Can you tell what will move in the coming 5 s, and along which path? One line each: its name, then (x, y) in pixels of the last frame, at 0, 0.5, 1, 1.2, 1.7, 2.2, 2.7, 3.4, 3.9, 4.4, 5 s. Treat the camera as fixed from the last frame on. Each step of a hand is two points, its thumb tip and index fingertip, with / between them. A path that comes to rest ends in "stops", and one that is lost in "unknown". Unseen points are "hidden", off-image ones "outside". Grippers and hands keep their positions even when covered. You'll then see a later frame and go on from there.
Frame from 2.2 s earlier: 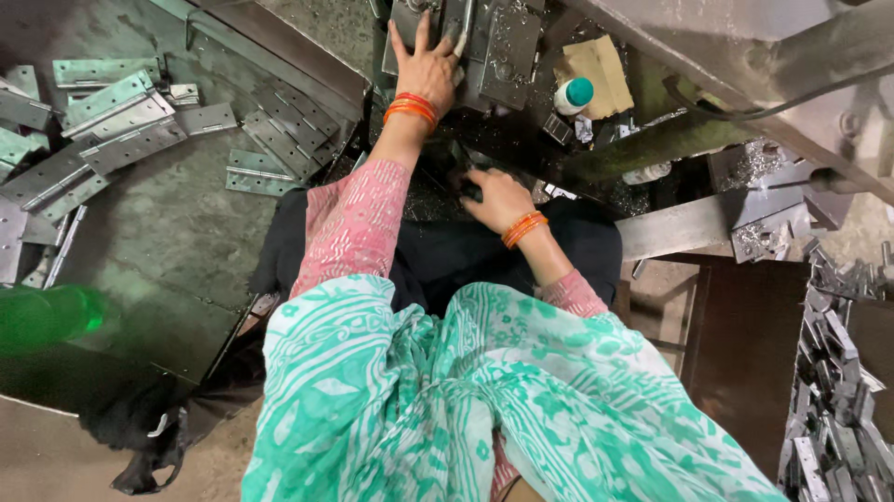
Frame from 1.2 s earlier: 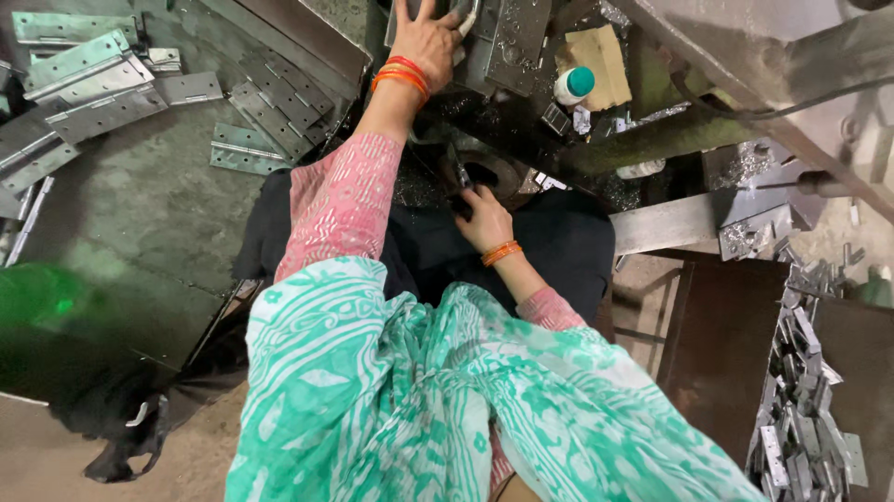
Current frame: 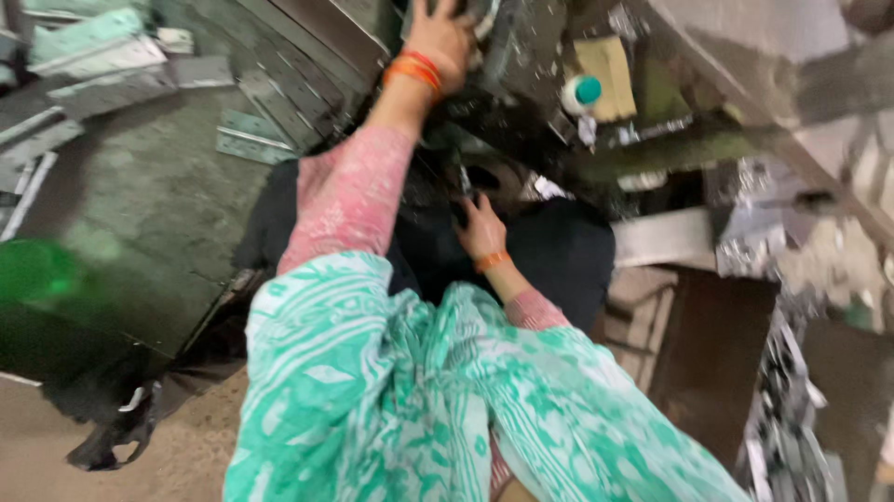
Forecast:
machine lever with black handle: (462, 206) (476, 173) (460, 206) (472, 191) (467, 175) (479, 162) (494, 194) (481, 172) (465, 200) (458, 212) (461, 212)
steel butt hinge: (483, 17) (485, 2) (486, 4) (486, 5) (477, 50) (484, 39) (526, 57) (479, 39) (480, 33) (485, 29) (491, 24)
left hand: (477, 55)/(490, 18) (483, 28)/(472, 20) unknown
right hand: (453, 214)/(457, 191) (476, 188)/(479, 162) (450, 220)/(451, 193) (465, 211)/(469, 182) (461, 188)/(460, 165) (464, 164)/(479, 136) (547, 91)/(565, 80) (477, 175)/(483, 150) (458, 215)/(460, 184) (450, 226)/(452, 195) (454, 216)/(462, 186)

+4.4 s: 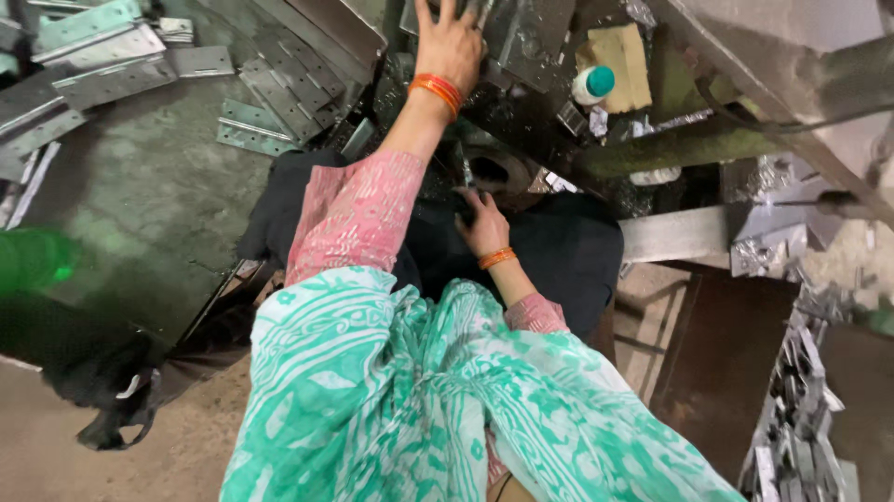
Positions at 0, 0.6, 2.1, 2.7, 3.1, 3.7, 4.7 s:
machine lever with black handle: (465, 205) (468, 205) (487, 161) (485, 162) (477, 166) stops
steel butt hinge: (491, 16) (497, 11) (288, 81) stops
steel butt hinge: hidden hidden hidden (212, 60) (326, 41) (478, 16) (480, 36)
right hand: (456, 219)/(459, 187) (461, 209)/(469, 178) (477, 167)/(483, 141) (476, 171)/(480, 146) (468, 175)/(475, 149) (468, 190)/(470, 159) (463, 191)/(465, 163)

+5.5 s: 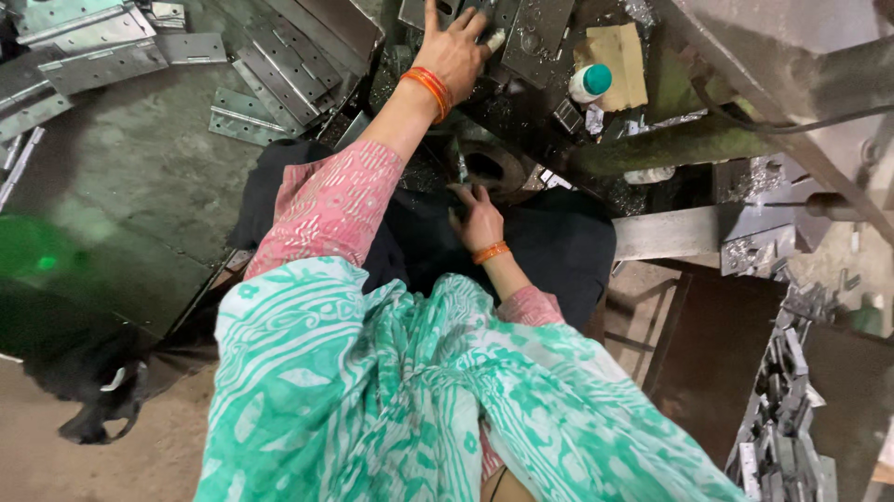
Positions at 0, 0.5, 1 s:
machine lever with black handle: (460, 204) (482, 156) (473, 181)
left hand: (476, 59)/(498, 33) (474, 41)/(471, 30) unknown
right hand: (449, 207)/(450, 177) (472, 170)/(481, 143) (465, 198)/(472, 168)

